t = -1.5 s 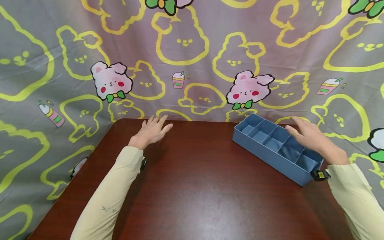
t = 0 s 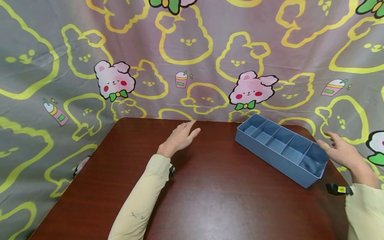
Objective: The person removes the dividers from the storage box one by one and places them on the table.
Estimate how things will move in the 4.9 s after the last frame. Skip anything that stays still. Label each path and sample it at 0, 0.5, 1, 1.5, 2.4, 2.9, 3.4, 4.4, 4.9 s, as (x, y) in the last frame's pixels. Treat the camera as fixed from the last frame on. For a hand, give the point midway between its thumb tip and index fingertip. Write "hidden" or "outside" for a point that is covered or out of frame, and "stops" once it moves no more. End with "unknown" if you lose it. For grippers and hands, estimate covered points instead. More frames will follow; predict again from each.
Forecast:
blue plastic storage box: (281, 150) (281, 150) (278, 149) (276, 148) (273, 149) (272, 150) (271, 150) stops
left hand: (198, 124) (205, 126) (213, 127) (216, 130) (225, 131) (230, 130) (231, 130) (232, 130) (228, 132)

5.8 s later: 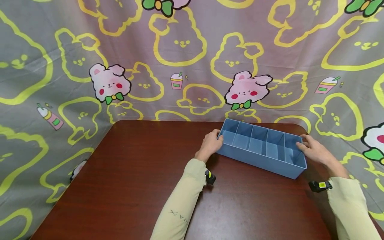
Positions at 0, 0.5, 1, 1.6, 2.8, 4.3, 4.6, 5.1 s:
blue plastic storage box: (261, 149) (259, 148) (256, 149) (250, 147) (241, 146) (227, 143) (226, 143) (223, 143)
left hand: (221, 133) (218, 134) (215, 135) (209, 135) (202, 134) (189, 135) (187, 135) (185, 135)
right hand: (300, 139) (297, 138) (293, 138) (285, 139) (275, 138) (261, 135) (259, 134) (257, 134)

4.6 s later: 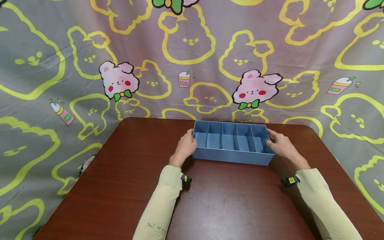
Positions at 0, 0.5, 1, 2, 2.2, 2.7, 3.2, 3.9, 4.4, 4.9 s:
blue plastic storage box: (232, 143) (230, 143) (227, 142) (223, 141) (223, 141) (221, 141) stops
left hand: (194, 134) (191, 134) (189, 134) (186, 134) (185, 134) (183, 133) (183, 132) (184, 128) (187, 124) (195, 123)
right hand: (267, 135) (265, 134) (262, 133) (257, 131) stops

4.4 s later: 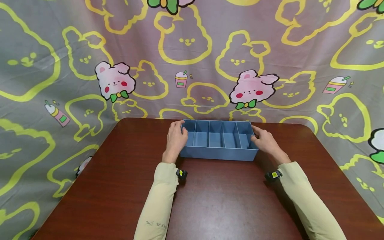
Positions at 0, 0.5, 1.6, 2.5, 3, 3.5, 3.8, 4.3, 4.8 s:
left hand: (185, 124) (192, 123) (196, 127) (198, 132) (198, 131) (196, 131) stops

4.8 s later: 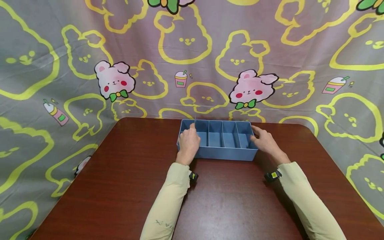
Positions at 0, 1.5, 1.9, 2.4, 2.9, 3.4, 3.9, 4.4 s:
flat blue divider: (194, 128) (194, 121) (194, 121) (198, 122) (206, 125) (213, 129) (222, 139) (230, 145)
left hand: (195, 129) (191, 118) (188, 116) (193, 119) (201, 121) (209, 125) (219, 134) (228, 140)

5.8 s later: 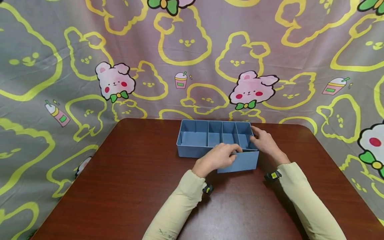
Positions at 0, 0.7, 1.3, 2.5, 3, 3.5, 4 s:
flat blue divider: (238, 161) (238, 173) (240, 178) (241, 182) stops
left hand: (240, 154) (239, 164) (240, 170) (241, 176) (242, 171) (242, 163) (241, 155)

